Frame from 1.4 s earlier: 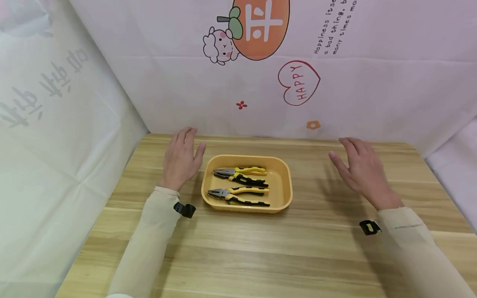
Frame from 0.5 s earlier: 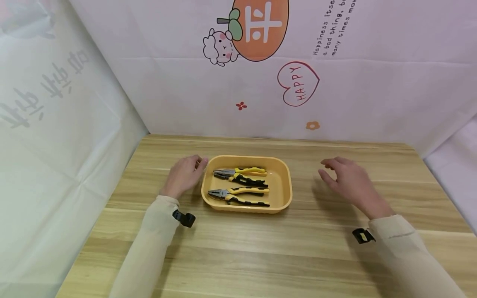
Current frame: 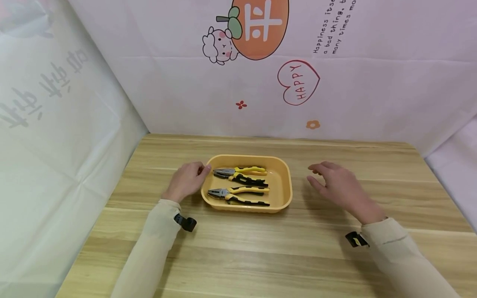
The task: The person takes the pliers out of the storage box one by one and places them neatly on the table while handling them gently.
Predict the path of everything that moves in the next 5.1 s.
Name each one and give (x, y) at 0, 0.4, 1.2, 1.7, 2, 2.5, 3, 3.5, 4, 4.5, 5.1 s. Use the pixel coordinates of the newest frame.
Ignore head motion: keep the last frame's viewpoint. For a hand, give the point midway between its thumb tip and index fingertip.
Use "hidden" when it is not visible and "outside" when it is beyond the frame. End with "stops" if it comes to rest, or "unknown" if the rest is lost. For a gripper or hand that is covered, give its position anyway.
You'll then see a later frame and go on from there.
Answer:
right hand: (314, 175) (301, 177) (281, 181) (268, 184) (263, 186) (253, 190) (248, 195) stops

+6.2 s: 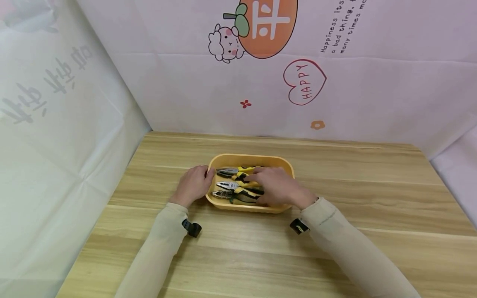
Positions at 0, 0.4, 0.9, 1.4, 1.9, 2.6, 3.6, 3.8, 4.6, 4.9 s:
yellow and black combination pliers: (244, 189) (247, 183) (255, 177) (267, 173) (279, 169) (299, 168) (318, 164) stops
right hand: (254, 191) (259, 186) (268, 182) (280, 179) (292, 177) (309, 177) (324, 170) (325, 170) (323, 172) (321, 172)

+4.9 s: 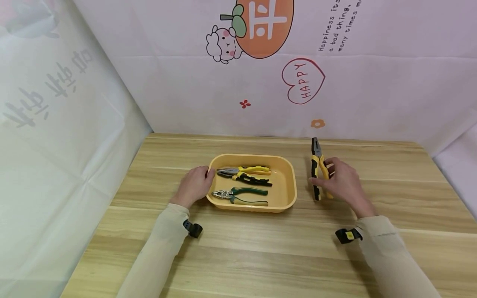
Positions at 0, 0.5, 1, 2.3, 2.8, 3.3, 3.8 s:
right hand: (321, 171) (321, 172) (321, 172) (317, 178) stops

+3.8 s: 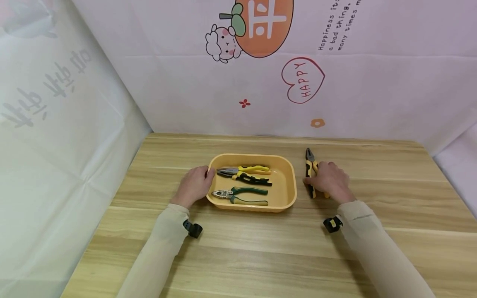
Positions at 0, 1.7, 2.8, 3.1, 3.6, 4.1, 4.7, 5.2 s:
right hand: (316, 179) (309, 157) (289, 160) (282, 161) (273, 166) (264, 166) (258, 170) (255, 172)

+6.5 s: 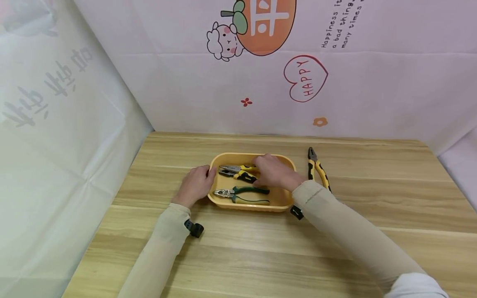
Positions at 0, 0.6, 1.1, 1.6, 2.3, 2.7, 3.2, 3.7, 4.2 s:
right hand: (256, 177) (256, 179) (256, 178) (257, 180) (258, 180) (258, 181) (259, 179) (259, 176) (263, 169)

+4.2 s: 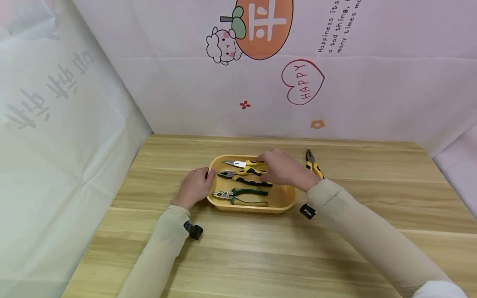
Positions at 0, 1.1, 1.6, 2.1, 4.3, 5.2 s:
yellow and black needle-nose pliers: (250, 166) (263, 163) (271, 162) (276, 160) (334, 161) (344, 169)
right hand: (261, 171) (274, 169) (282, 169) (287, 167) (338, 169) (347, 178)

